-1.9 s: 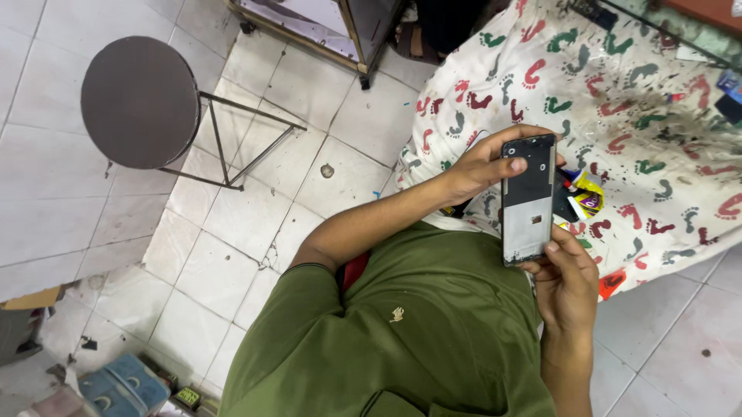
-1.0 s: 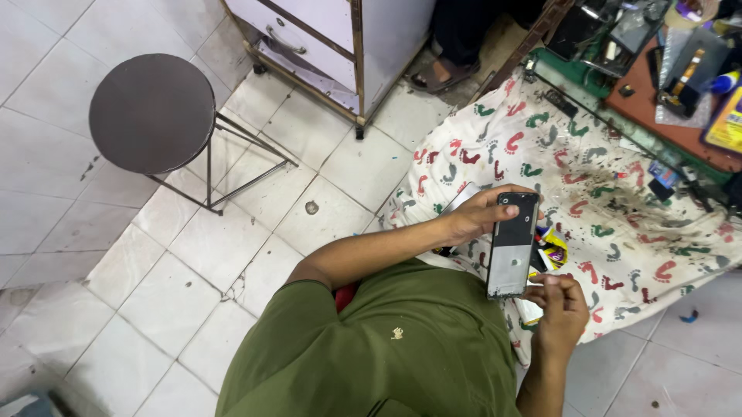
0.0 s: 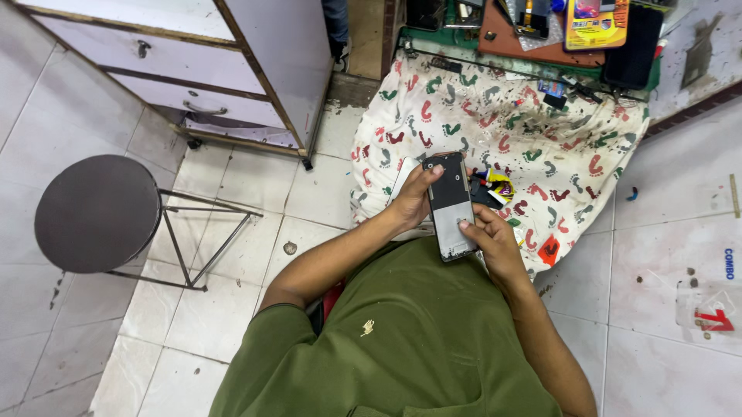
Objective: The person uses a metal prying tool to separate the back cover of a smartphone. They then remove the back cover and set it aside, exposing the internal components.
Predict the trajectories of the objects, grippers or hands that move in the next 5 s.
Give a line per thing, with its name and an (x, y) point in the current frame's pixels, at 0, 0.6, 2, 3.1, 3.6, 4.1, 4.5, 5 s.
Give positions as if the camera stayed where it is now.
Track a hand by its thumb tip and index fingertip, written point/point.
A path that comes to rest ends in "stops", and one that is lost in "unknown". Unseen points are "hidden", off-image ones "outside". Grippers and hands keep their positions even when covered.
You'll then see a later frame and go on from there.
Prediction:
opened smartphone chassis: (450, 206) (440, 213) (265, 266) (231, 265) (236, 266) stops
left hand: (440, 168)/(461, 156) (424, 170)/(449, 166) (205, 263)/(229, 213) (179, 268)/(190, 236) (186, 271)/(196, 237) stops
right hand: (464, 224)/(457, 210) (451, 225)/(443, 212) (304, 275)/(295, 257) (261, 262)/(259, 255) (267, 264)/(259, 257) (275, 262)/(267, 253) stops

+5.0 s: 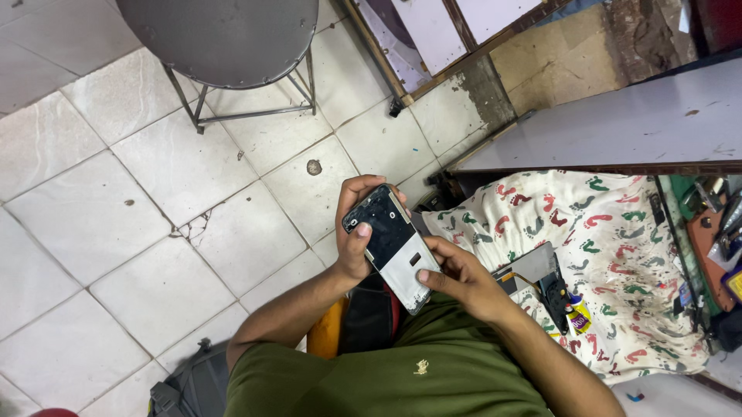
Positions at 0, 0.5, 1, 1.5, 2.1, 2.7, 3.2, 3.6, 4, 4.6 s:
opened smartphone chassis: (393, 248) (390, 243) (392, 241) (390, 236) (388, 238) (384, 234) (387, 228) (393, 226) (422, 227) (460, 296)
left hand: (369, 224)/(381, 182) (366, 219)/(378, 178) (371, 216)/(381, 177) (369, 213)/(378, 174) (366, 208)/(374, 176) (364, 203)/(371, 173) (368, 197)/(374, 169) (377, 193)/(380, 167) (396, 35)/(406, 15) outside
right hand: (419, 275)/(405, 247) (418, 272)/(406, 247) (419, 271)/(406, 244) (418, 267)/(404, 239) (413, 262)/(399, 240) (409, 257)/(396, 236) (413, 251)/(399, 231) (419, 247)/(405, 228) (451, 252)/(439, 237) (487, 310)/(475, 293)

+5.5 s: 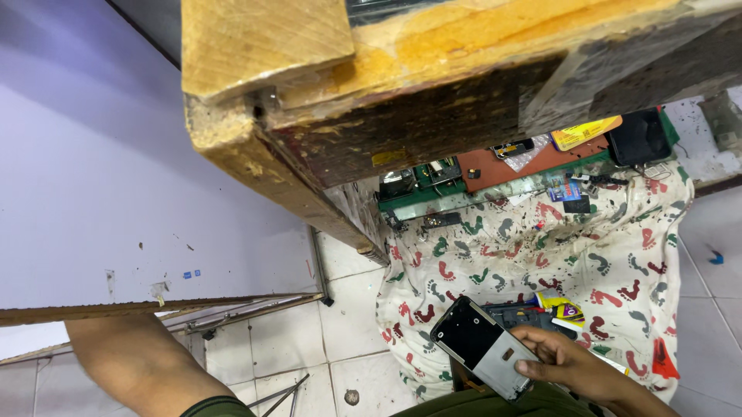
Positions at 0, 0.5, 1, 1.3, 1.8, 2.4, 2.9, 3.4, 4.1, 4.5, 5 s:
opened smartphone chassis: (485, 347) (500, 333) (577, 361) (604, 372) hidden hidden (641, 404) (641, 404) (601, 367) (591, 365) outside
white padded screen sleeve: hidden hidden (188, 346) (394, 349) (637, 414) (741, 408) (717, 312) hidden hidden hidden hidden
replacement phone screen with orange flex cable: hidden hidden hidden hidden hidden (622, 413) (579, 385) (599, 406) (661, 359) (664, 349) outside
left hand: outside (0, 250)/(3, 232) (172, 393)/(158, 377) (360, 391)/(342, 361) (567, 413)/(571, 380) outside/(581, 388) (533, 404)/(528, 374) (544, 400)/(552, 386) (561, 379)/(573, 319) (556, 378)/(572, 332) outside/(603, 369)
right hand: (518, 365)/(501, 347) (534, 358)/(514, 338) (613, 386)/(594, 357) (635, 400)/(630, 366) outside/(647, 370) outside outside (720, 285)/(651, 282) (718, 387)/(636, 350) (715, 377)/(636, 340) outside/(712, 401)

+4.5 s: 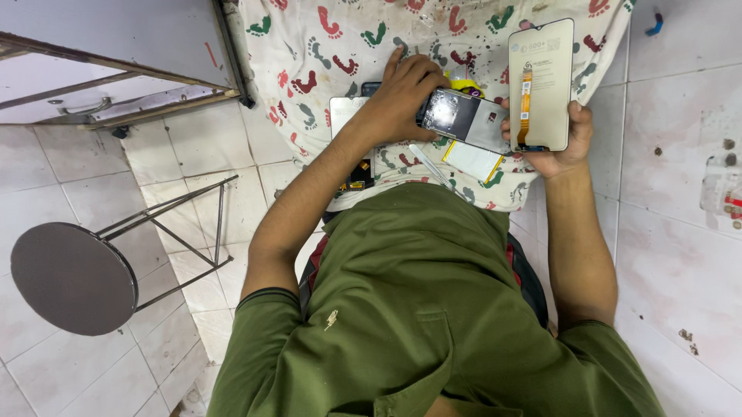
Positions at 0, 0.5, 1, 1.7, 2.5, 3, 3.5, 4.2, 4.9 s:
opened smartphone chassis: (467, 120) (401, 146) (349, 155) (380, 159) (415, 160) (413, 156) (405, 180) (376, 140) (374, 150)
replacement phone screen with orange flex cable: (540, 87) (522, 128) (457, 175) (406, 166) (412, 159) (409, 167) (404, 187) hidden hidden
left hand: (429, 139)/(446, 84) (381, 170)/(409, 87) (327, 182)/(337, 84) (385, 192)/(372, 104) (386, 192)/(375, 109) (347, 144)/(354, 118) (331, 173)/(339, 150) (294, 122)/(391, 90) (301, 152)/(397, 119)
right hand: (577, 106)/(519, 86) (512, 192)/(529, 112) (448, 229)/(480, 165) (414, 227)/(422, 165) (417, 201)/(411, 164) (445, 207)/(482, 152) (470, 212)/(477, 184) (406, 206)/(395, 203) (367, 177)/(381, 181)

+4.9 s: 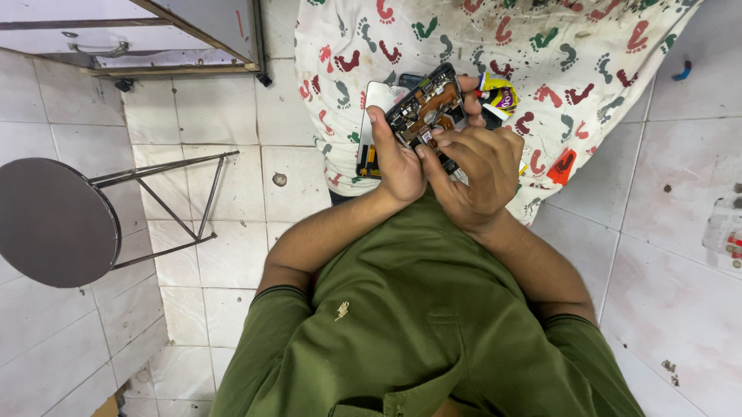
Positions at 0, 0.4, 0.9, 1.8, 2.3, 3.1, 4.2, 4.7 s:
opened smartphone chassis: (435, 118) (430, 119) (433, 120) (434, 123) (438, 130) (447, 131) (441, 138) (440, 133)
left hand: (364, 106)/(464, 90) (361, 108)/(462, 90) (364, 119)/(464, 92) (381, 129)/(464, 100) (383, 111)/(470, 108) (399, 125)/(446, 116) (390, 124)/(428, 104) (381, 116)/(453, 110)
right hand: (424, 145)/(446, 146) (427, 147)/(435, 138) (428, 154)/(430, 136) (432, 158)/(434, 159) (441, 160)/(443, 151) (445, 145)/(484, 76) (439, 152)/(474, 77) (429, 157)/(499, 91)

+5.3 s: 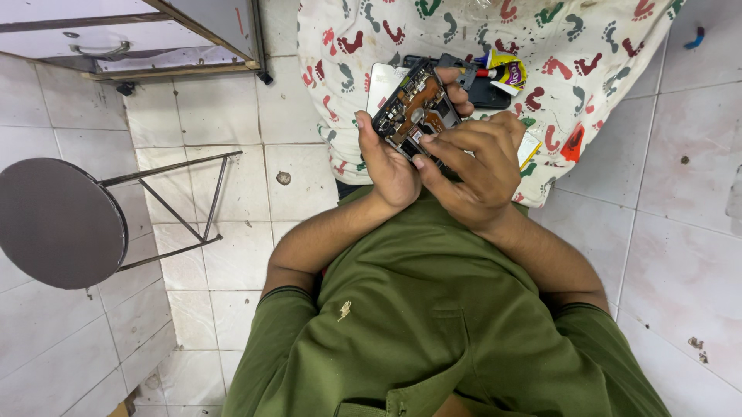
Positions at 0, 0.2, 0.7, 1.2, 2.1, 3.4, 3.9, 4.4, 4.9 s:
opened smartphone chassis: (422, 118) (422, 119) (422, 121) (424, 122) (435, 123) (450, 147) (447, 150) (452, 151) (437, 137)
left hand: (350, 114)/(444, 84) (351, 115)/(445, 85) (354, 120)/(446, 88) (357, 121)/(447, 88) (396, 102)/(466, 99) (433, 108)/(476, 129) (431, 109)/(474, 129) (435, 111)/(476, 141) (389, 84)/(477, 105)
right hand: (417, 157)/(429, 143) (418, 152)/(426, 142) (419, 152)/(428, 137) (421, 155)/(423, 139) (430, 150)/(433, 145) (450, 147)/(460, 103) (450, 149)/(459, 103) (451, 153)/(461, 110) (451, 156)/(495, 90)

